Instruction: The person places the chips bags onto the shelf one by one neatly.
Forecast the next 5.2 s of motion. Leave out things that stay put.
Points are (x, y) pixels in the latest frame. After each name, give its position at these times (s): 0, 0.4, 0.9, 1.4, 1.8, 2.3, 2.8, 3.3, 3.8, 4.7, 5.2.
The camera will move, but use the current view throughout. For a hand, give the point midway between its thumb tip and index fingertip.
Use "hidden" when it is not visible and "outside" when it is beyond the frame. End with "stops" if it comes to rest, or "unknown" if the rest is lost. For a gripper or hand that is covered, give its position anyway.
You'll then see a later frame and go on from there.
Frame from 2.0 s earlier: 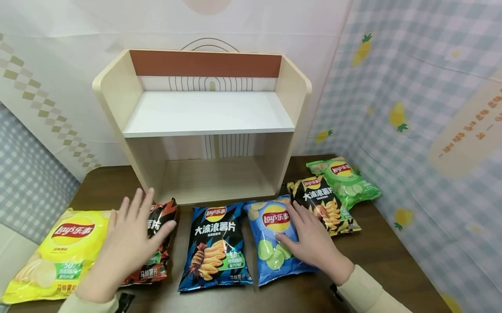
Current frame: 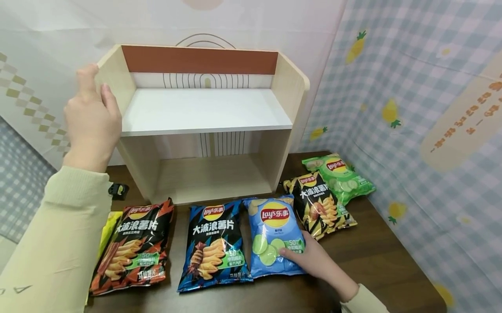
light blue lime chips bag: (276, 235) (276, 235) (275, 225) (268, 200) (263, 186) (260, 173) (258, 180) (257, 182) (256, 182) (256, 166) (252, 165)
right hand: (290, 240) (288, 240) (293, 227) (286, 202) (276, 189) (273, 179) (276, 181) (281, 189) (270, 199) (264, 181) (263, 179)

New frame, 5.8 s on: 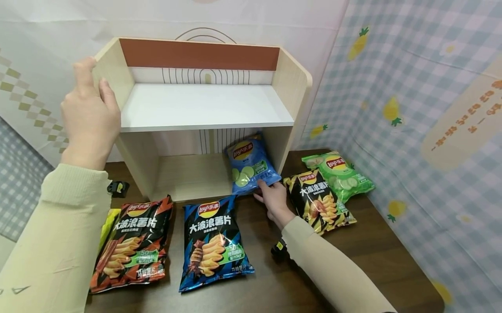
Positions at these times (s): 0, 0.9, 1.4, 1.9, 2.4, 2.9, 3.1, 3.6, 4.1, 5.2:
black and yellow chips bag: (318, 201) (317, 204) (315, 203) (313, 202) (312, 204) (314, 213) (314, 213) (316, 214) stops
right hand: (263, 178) (301, 178) (320, 181) (324, 187) (320, 195) (322, 205) (329, 209) (333, 214) (334, 216) (336, 212)

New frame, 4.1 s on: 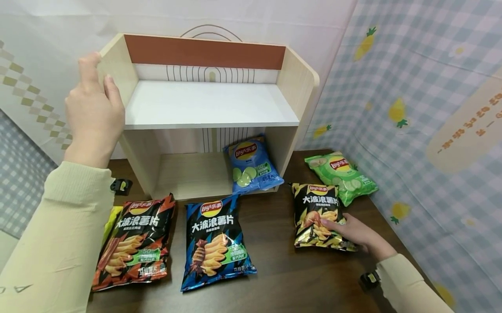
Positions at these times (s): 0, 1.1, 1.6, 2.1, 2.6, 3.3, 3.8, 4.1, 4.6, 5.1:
black and yellow chips bag: (319, 216) (320, 215) (319, 216) (321, 218) (294, 213) (248, 188) (246, 161) (241, 161) (220, 165) (215, 168)
right hand: (336, 217) (339, 213) (335, 212) (337, 213) (309, 208) (261, 186) (259, 162) (256, 158) (233, 162) (219, 177)

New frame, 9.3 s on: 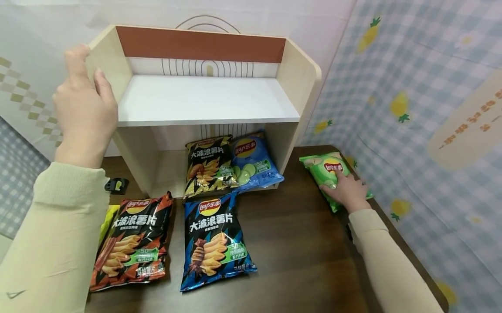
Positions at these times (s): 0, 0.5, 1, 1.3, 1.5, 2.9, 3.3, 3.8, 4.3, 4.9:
green chips bag: (334, 179) (328, 189) (322, 201) (322, 202) (324, 203) (326, 203) (327, 206) (330, 222) (314, 230) (260, 225)
right hand: (330, 178) (323, 189) (326, 195) (338, 198) (342, 204) (334, 209) (341, 205) (344, 216) (329, 222) (276, 216)

